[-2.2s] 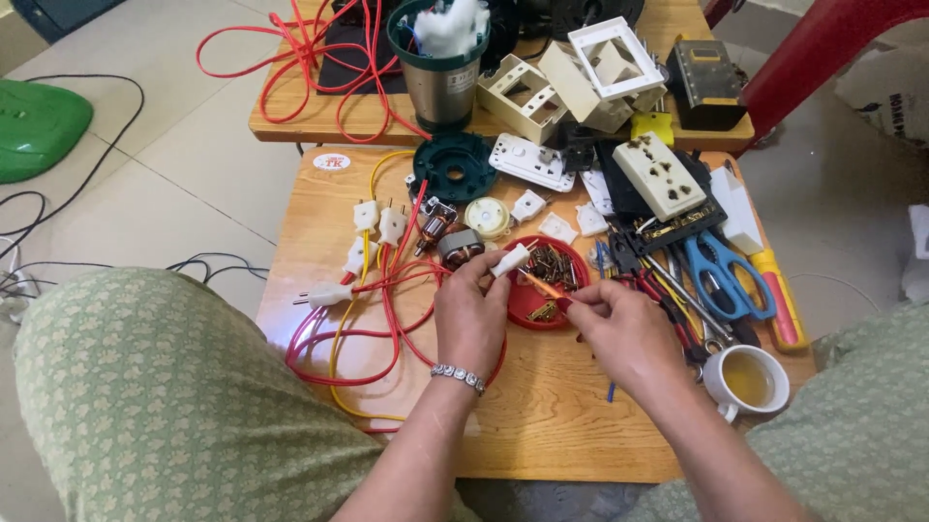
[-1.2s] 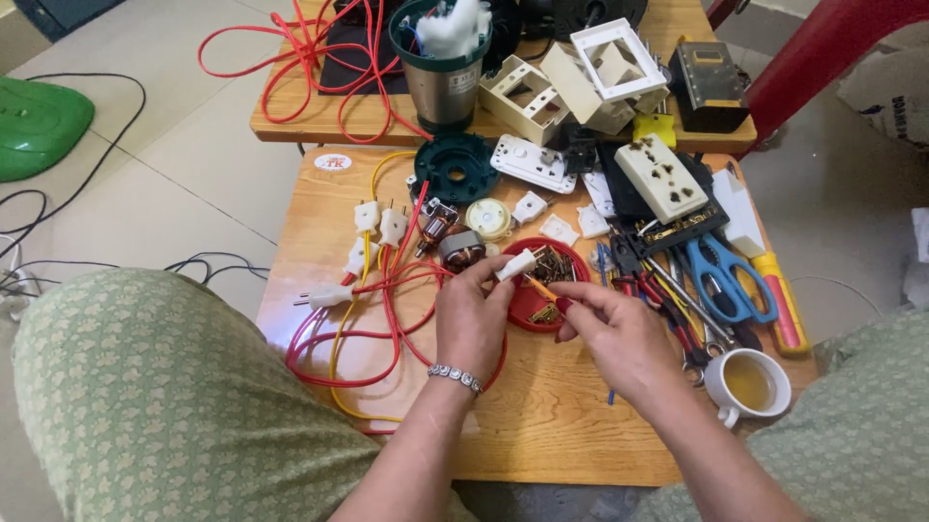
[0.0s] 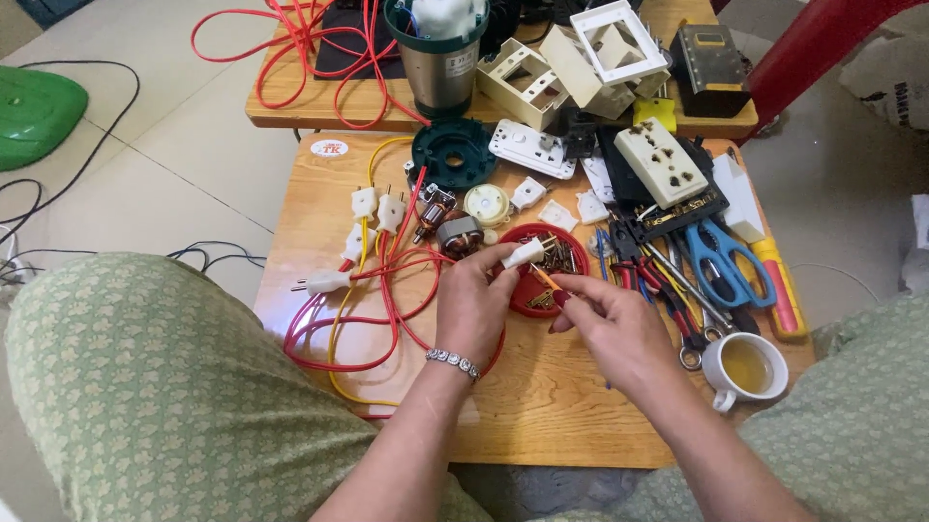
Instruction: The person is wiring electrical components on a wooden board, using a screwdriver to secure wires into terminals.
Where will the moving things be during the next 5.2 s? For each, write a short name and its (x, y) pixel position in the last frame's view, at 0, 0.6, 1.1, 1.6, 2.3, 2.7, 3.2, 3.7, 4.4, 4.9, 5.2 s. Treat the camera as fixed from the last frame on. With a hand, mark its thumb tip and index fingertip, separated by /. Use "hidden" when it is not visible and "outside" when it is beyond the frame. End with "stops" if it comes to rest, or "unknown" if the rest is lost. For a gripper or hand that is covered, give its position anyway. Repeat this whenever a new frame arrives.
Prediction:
orange screwdriver: (547, 280) (549, 282) (566, 298) (549, 288) (548, 290) (550, 290) (551, 290) (553, 290) (550, 277) (568, 254) (565, 272)
white plug with red cord: (524, 254) (526, 255) (529, 254) (520, 256) (524, 264) (527, 262) (530, 262) (531, 262) (528, 248) (503, 226) (500, 221)
left hand: (509, 279)/(520, 250) (513, 280)/(524, 251) (515, 274)/(518, 249) (513, 278)/(517, 249) (514, 283)/(517, 260) (516, 285)/(516, 257) (519, 284)/(521, 258) (517, 282)/(517, 251) (507, 263)/(498, 233) (508, 250)/(492, 232) (500, 234)/(499, 228)
right hand: (574, 312)/(550, 285) (569, 303)/(554, 289) (583, 300)/(573, 308) (568, 318)/(554, 282) (565, 316)/(550, 286) (566, 315)/(553, 286) (570, 313)/(557, 287) (573, 311)/(559, 280) (574, 288)/(566, 258) (584, 276)/(573, 254) (540, 287)/(541, 287)

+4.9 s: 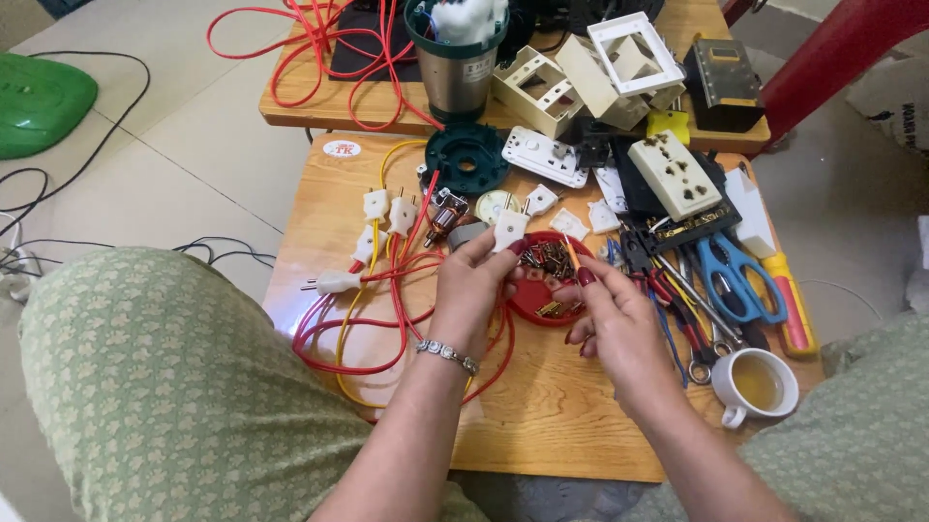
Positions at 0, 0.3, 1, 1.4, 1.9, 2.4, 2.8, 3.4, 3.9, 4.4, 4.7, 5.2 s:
orange screwdriver: (575, 260) (571, 277) (545, 297) (542, 295) (540, 296) (530, 302) (540, 298) (547, 286) (531, 294) (565, 277) stops
white plug with red cord: (509, 229) (507, 224) (483, 217) (479, 217) (473, 217) (451, 211) (449, 208) (459, 197) (435, 192) (393, 201) (383, 199) (373, 203)
left hand: (514, 254)/(498, 234) (507, 237)/(505, 231) (486, 229)/(487, 226) (483, 230)/(483, 225) (474, 228)/(472, 221) (455, 219)/(454, 215) (450, 217)/(450, 212) (483, 232)/(457, 219) (457, 229)/(433, 205) (420, 235)/(385, 209) (417, 226)/(376, 208) (431, 230)/(387, 207)
right hand: (590, 282)/(579, 259) (546, 291)/(547, 292) (519, 318)/(517, 320) (518, 315)/(519, 330) (517, 322)/(525, 321) (511, 333)/(516, 337) (514, 325)/(515, 325) (519, 319)/(521, 317) (520, 317)/(510, 332) (547, 300)/(540, 302) stops

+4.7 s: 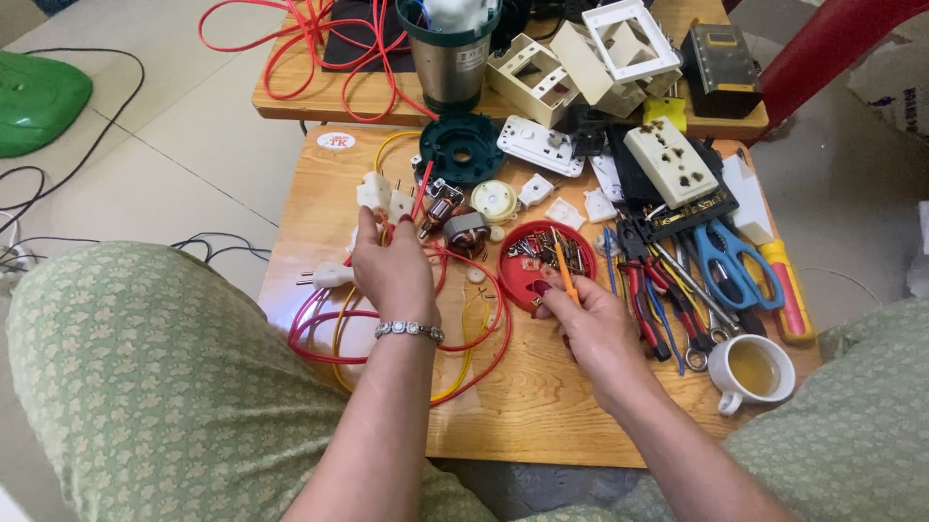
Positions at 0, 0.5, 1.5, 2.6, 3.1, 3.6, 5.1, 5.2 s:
orange screwdriver: (565, 270) (561, 275) (584, 269) (617, 259) (605, 258) (600, 257) (588, 264) (588, 264)
left hand: (408, 221)/(367, 203) (422, 225)/(378, 202) (472, 223)/(479, 208) (504, 273)/(515, 262) (503, 270)/(513, 259) (470, 247)/(477, 234) (461, 290)/(452, 287) (458, 280)/(447, 283)
right hand: (546, 291)/(540, 293) (544, 297)/(534, 293) (563, 290)/(557, 280) (597, 283)/(601, 260) (592, 282)/(587, 260) (589, 285)/(584, 262) (578, 289)/(572, 271) (578, 292)/(573, 271)

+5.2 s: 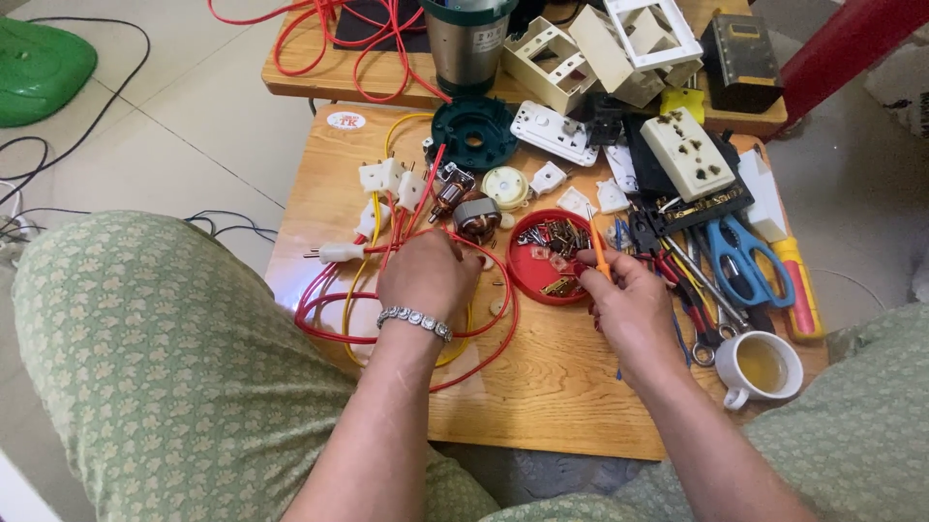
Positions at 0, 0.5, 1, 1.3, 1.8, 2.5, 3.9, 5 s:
orange screwdriver: (599, 254) (597, 252) (596, 253) (593, 251) (591, 253) (587, 254) (501, 284) (532, 271)
red wire with loose ends: (440, 233) (443, 236) (439, 237) (439, 235) (445, 226) (447, 197) (453, 222) (442, 192)
left hand: (467, 265)/(455, 268) (465, 253)/(457, 255) (450, 269)/(436, 266) (441, 268)/(432, 270) (451, 247)/(450, 252) (452, 222)/(464, 229) (469, 226)/(477, 255) (463, 208)/(466, 214)
right hand: (588, 281)/(583, 260) (585, 281)/(580, 260) (585, 282)/(579, 261) (583, 283)/(576, 261) (580, 282)/(575, 263) (575, 280)/(571, 263) (500, 303)/(477, 265) (518, 281)/(509, 266)

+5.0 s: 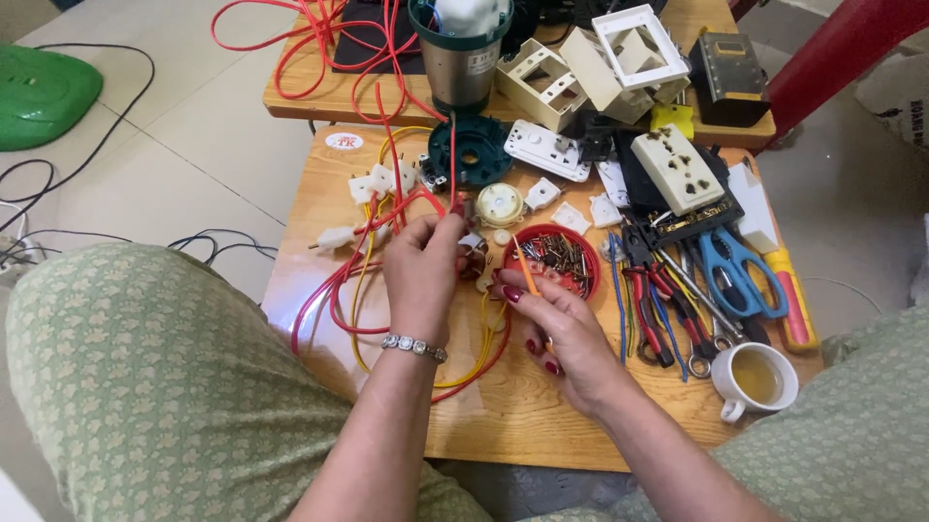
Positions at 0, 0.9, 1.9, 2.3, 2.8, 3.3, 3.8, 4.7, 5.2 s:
orange screwdriver: (530, 283) (573, 261) (564, 273) (578, 273) (604, 271) (627, 264) (634, 260) stops
red wire with loose ends: (440, 207) (515, 278) (521, 323) (529, 313) (557, 266) (538, 267) stops
left hand: (461, 222)/(464, 227) (527, 301)/(518, 299) (452, 278)/(442, 254) (481, 268)/(472, 248) (548, 272)/(558, 257) (528, 273)/(540, 262) (575, 319)/(567, 294) (571, 310)/(560, 285) (571, 311)/(565, 300)
right hand: (516, 293)/(508, 278) (542, 269)/(543, 255) (537, 292)/(538, 298) (544, 285)/(549, 288) (582, 277)/(582, 264) (600, 281)/(602, 269) (601, 275)/(602, 263) stops

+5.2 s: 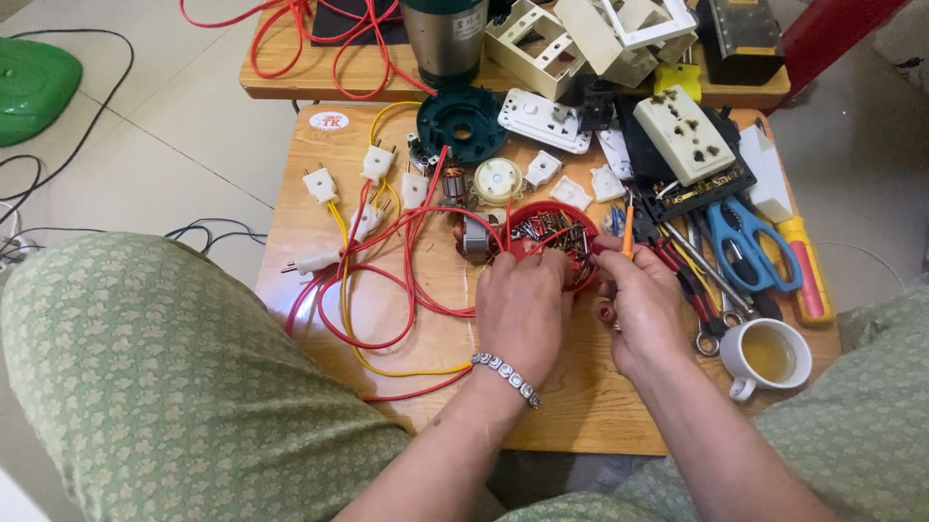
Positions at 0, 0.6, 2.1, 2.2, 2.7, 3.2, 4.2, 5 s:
orange screwdriver: (627, 235) (624, 236) (623, 237) (624, 237) (624, 240) (593, 241) (538, 243) (557, 264)
red wire with loose ends: (537, 246) (537, 246) (534, 243) (536, 243) (536, 246) (506, 302) stops
small metal plug pin: hidden hidden hidden hidden hidden (529, 211) (509, 196) (519, 190)
left hand: (565, 292)/(559, 281) (572, 289)/(558, 283) (546, 283)/(547, 281) (547, 283)/(546, 279) (546, 276)/(545, 269) (518, 224)/(537, 203) (495, 195)/(501, 187) (510, 204)/(510, 190)
right hand: (595, 255)/(597, 239) (593, 258)/(597, 244) (593, 261)/(592, 247) (592, 260)/(592, 246) (593, 263)/(595, 249) (587, 260)/(583, 246) (557, 271)/(543, 232) (559, 256)/(546, 233)

